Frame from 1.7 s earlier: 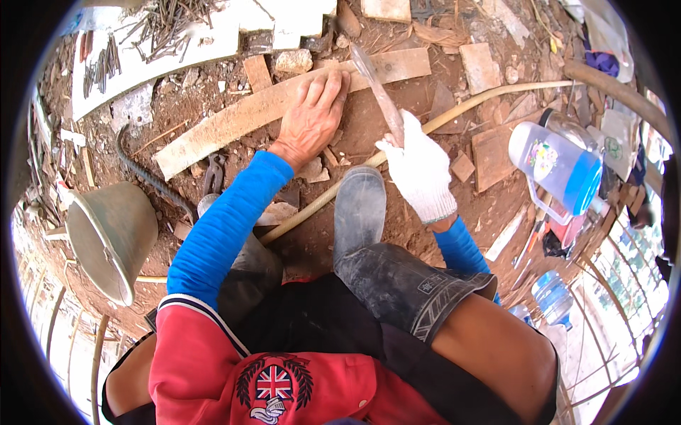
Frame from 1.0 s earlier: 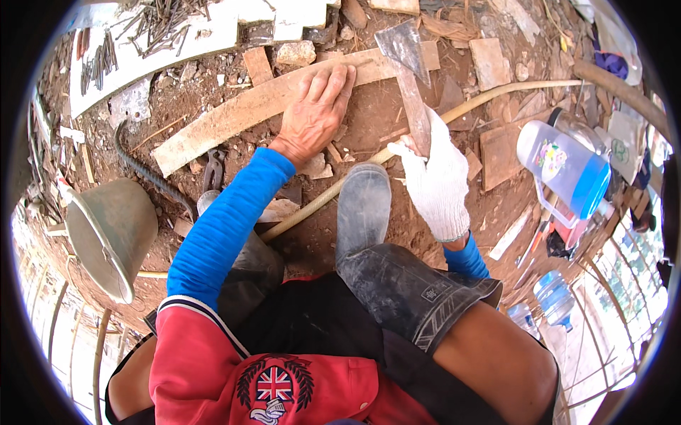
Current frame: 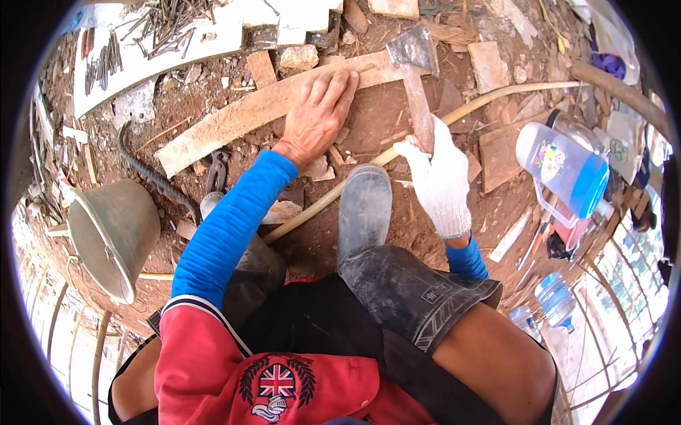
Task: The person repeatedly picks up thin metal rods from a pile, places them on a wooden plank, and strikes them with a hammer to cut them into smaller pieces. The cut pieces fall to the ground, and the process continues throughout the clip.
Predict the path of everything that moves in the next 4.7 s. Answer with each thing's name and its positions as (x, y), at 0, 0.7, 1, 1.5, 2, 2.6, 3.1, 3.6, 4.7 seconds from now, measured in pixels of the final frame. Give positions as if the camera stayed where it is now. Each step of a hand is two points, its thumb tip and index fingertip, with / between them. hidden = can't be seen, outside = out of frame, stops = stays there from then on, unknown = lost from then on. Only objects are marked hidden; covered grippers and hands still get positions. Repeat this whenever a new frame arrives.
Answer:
hatchet with wooden handle: (417, 98) (397, 98) (395, 98) (404, 95) (407, 95) (392, 97) (393, 99) (402, 94) (394, 99)

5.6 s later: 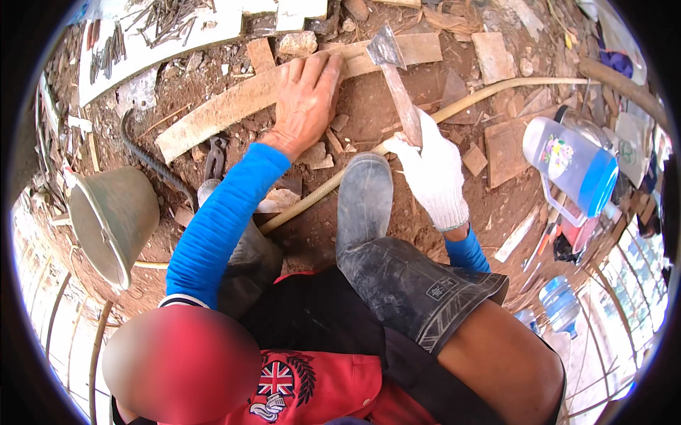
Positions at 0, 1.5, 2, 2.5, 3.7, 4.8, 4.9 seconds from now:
hatchet with wooden handle: (401, 98) (415, 88) (391, 86) (434, 87) (425, 98) (410, 95) (411, 95)
left hand: (333, 78)/(339, 54) (336, 88)/(342, 57) (342, 86)/(346, 63) (195, 27)/(194, 25) outside outside outside
right hand: (390, 142)/(415, 111) (400, 131)/(427, 103) (388, 129)/(409, 100) (413, 134)/(431, 111) (408, 147)/(423, 124) (394, 145)/(413, 117) (395, 145)/(414, 118)

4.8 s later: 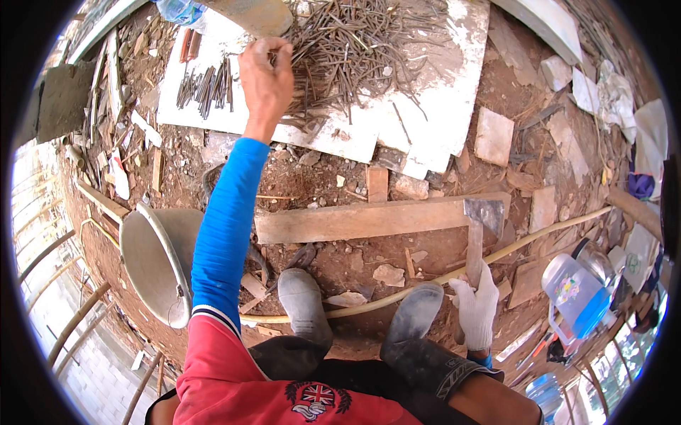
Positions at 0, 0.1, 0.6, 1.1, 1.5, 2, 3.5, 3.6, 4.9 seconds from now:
hatchet with wooden handle: (476, 242) (476, 242) (478, 244) (477, 240) (475, 241) (477, 240) (468, 251) (468, 252) (461, 244)
thin rusty metal rod: hidden hidden hidden hidden hidden (292, 52) (439, 205) stops
left hand: (286, 48)/(284, 47) (277, 42)/(276, 44) (295, 42)/(296, 35) (305, 46)/(303, 39) (311, 34)/(309, 31) (309, 49)/(306, 52) (412, 225)/(431, 201) (411, 225)/(430, 202) (411, 227)/(435, 207)
right hand: (454, 281)/(471, 259) (454, 281)/(472, 259) (456, 282)/(471, 263) (456, 279)/(470, 261) (454, 278)/(470, 259) (453, 279)/(472, 259) (446, 288)/(460, 267) (447, 288)/(460, 267) (448, 276)/(470, 255)

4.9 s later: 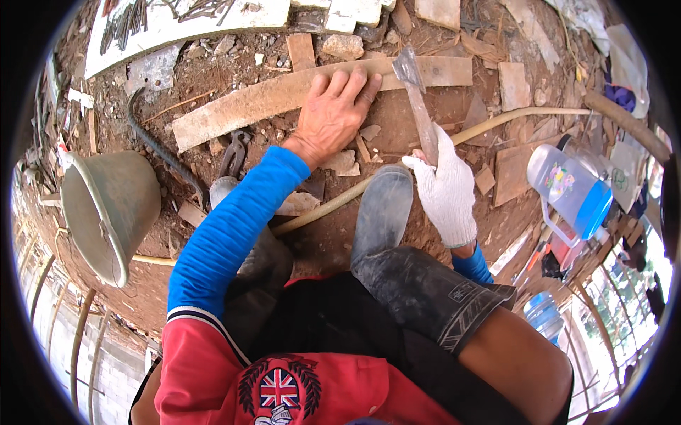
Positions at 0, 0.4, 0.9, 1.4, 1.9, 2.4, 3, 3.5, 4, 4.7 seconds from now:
hatchet with wooden handle: (420, 112) (420, 103) (436, 97) (427, 106) (433, 107) (432, 106) (434, 107) (449, 97) (461, 98) (453, 103)
left hand: (355, 103)/(379, 72) (355, 102)/(379, 72) (354, 100)/(378, 69) (353, 102)/(380, 72) (352, 103)/(375, 73) (350, 99)/(376, 68) (348, 101)/(375, 74) (376, 73)/(371, 66) (119, 25)/(119, 31) outside
right hand: (412, 153)/(435, 125) (414, 149)/(437, 119) (421, 144)/(440, 119) (415, 154)/(440, 125) (416, 153)/(442, 121) (418, 153)/(443, 120) (416, 157)/(443, 125) (435, 150)/(450, 128) (442, 150)/(453, 129) (436, 149)/(447, 128)

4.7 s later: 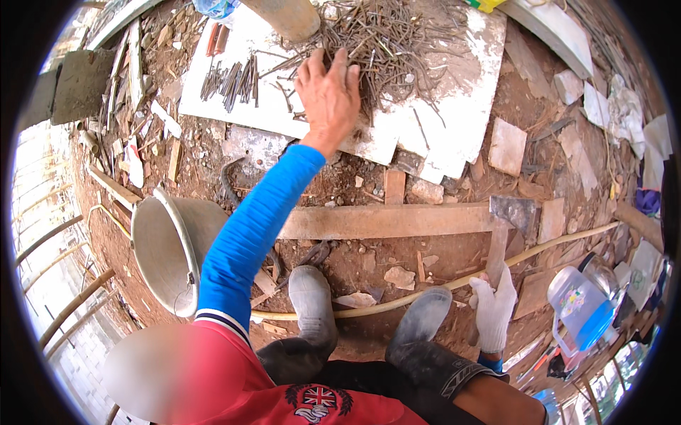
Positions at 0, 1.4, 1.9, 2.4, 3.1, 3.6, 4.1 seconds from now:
hatchet with wooden handle: (498, 243) (494, 241) (496, 241) (496, 242) (498, 250) (499, 256) (477, 255)
thin rusty metal rod: hidden hidden (328, 25) (339, 31) (359, 16) (425, 127) (458, 213)
left hand: (354, 65)/(337, 49) (339, 42)/(329, 36) (329, 24)/(327, 23) (327, 23)/(329, 25) (371, 25)/(367, 24) (458, 213)/(462, 207) (430, 223)/(452, 205)
right hand: (476, 281)/(488, 262) (471, 278)/(484, 259) (473, 279)/(487, 260) (470, 280)/(488, 260) (472, 285)/(492, 264) (473, 293)/(486, 276) (457, 292)/(476, 270)

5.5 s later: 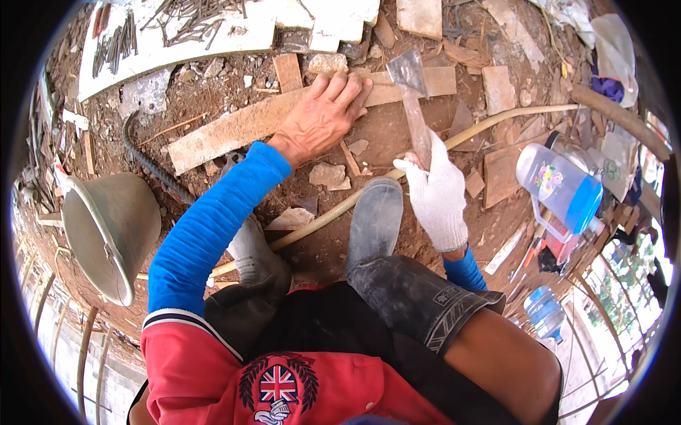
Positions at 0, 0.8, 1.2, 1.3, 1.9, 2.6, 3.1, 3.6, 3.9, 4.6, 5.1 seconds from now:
hatchet with wooden handle: (415, 117) (408, 119) (410, 113) (420, 118) (407, 122) (437, 118) (443, 109) (441, 117) (436, 121) (433, 115) (430, 116)
left hand: (357, 108)/(367, 76) (359, 108)/(367, 74) (356, 106)/(367, 73) (355, 107)/(366, 75) (349, 110)/(367, 82) (363, 89)/(366, 77) (108, 56)/(106, 61) outside outside outside outside
right hand: (406, 153)/(425, 128) (403, 161)/(425, 131) (403, 155)/(424, 127) (406, 158)/(429, 129) (402, 163)/(425, 136) (418, 163)/(435, 140) (426, 155)/(442, 129) (421, 162)/(440, 136) (418, 166)/(436, 141) (415, 159)/(431, 135) (414, 160)/(428, 138)

